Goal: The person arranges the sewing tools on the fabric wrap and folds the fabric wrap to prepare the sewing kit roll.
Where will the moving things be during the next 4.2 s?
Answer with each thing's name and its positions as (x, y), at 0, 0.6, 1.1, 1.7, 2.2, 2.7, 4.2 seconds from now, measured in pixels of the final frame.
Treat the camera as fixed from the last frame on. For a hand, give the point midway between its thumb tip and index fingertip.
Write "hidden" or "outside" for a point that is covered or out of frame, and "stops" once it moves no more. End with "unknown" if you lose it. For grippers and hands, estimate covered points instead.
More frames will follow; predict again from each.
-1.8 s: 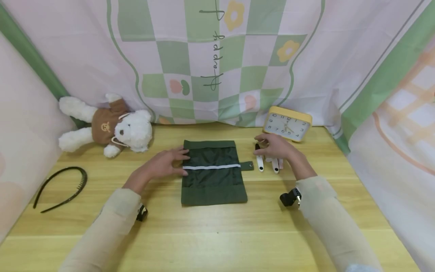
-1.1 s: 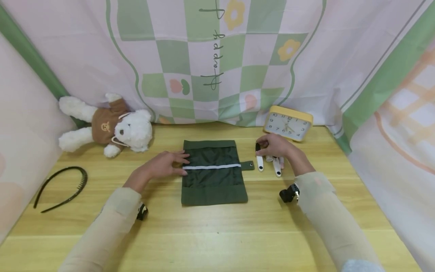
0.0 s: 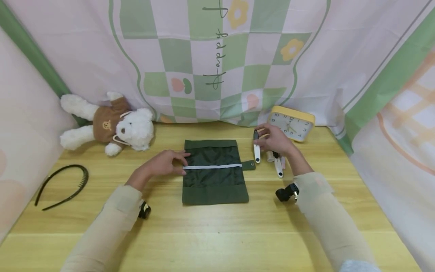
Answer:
white thread snips with black cap: (257, 148) (251, 144) (243, 144) (233, 144) (224, 146) (216, 148) (199, 149)
right hand: (263, 135) (258, 132) (250, 132) (241, 131) (232, 133) (224, 135) (210, 137)

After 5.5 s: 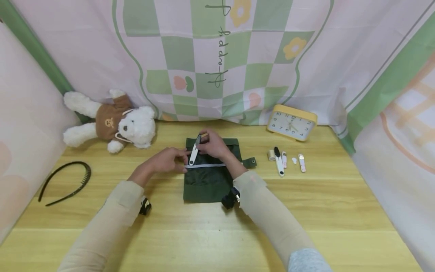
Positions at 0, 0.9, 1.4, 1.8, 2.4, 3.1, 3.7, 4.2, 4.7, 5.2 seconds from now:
white thread snips with black cap: (195, 150) (193, 156) (191, 161) (191, 163) (191, 167) stops
left hand: (196, 169) (196, 168) (197, 168) (197, 169) (196, 168) (197, 166) (204, 161) (208, 162) (210, 166) (211, 166)
right hand: (208, 139) (203, 145) (201, 149) (200, 152) (200, 155) (206, 150) (228, 143) (245, 141) (263, 142) (273, 147)

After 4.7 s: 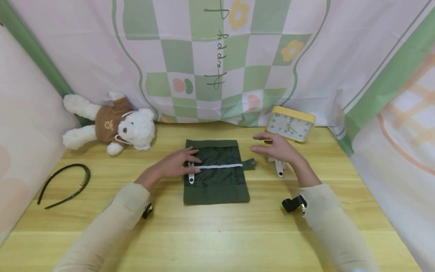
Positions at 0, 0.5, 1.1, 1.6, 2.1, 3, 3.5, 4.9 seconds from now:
small beige thread spool: (271, 159) (271, 159) (270, 156) (269, 154) (263, 150) (247, 146) (236, 146) (207, 157)
right hand: (262, 143) (272, 148) (276, 155) (275, 153) (270, 149) (255, 145) (243, 145) (214, 158)

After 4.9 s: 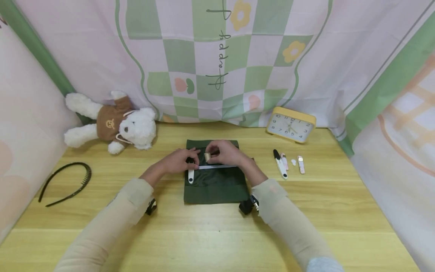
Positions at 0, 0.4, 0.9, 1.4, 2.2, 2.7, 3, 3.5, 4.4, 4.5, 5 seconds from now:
small beige thread spool: (207, 156) (203, 159) (203, 160) (202, 161) (202, 164) (202, 167) stops
left hand: (207, 168) (207, 167) (207, 166) (207, 165) (207, 165) (207, 166) (207, 165) (211, 163) (218, 162) stops
right hand: (215, 158) (212, 160) (210, 160) (211, 158) (212, 159) (211, 162) (211, 161) (224, 153) (265, 143) (269, 143) (280, 149)

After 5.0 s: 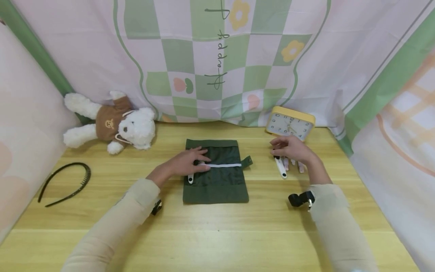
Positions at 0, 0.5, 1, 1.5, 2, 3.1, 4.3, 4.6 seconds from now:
white thread snips with black cap: (280, 164) (278, 163) (278, 161) (272, 157) (262, 154) (243, 141) (223, 147) (220, 148)
right hand: (280, 148) (280, 151) (279, 149) (277, 145) (268, 141) (253, 128) (234, 133) (230, 134)

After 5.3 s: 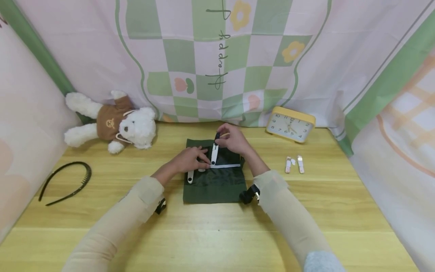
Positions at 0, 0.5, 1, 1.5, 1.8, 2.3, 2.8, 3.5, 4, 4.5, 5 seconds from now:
white thread snips with black cap: (215, 150) (213, 156) (213, 160) (212, 162) (213, 164) (213, 167) stops
right hand: (225, 137) (220, 144) (220, 147) (220, 150) (219, 151) (220, 154) (221, 156) (227, 147) (248, 143) (269, 144) (284, 149)

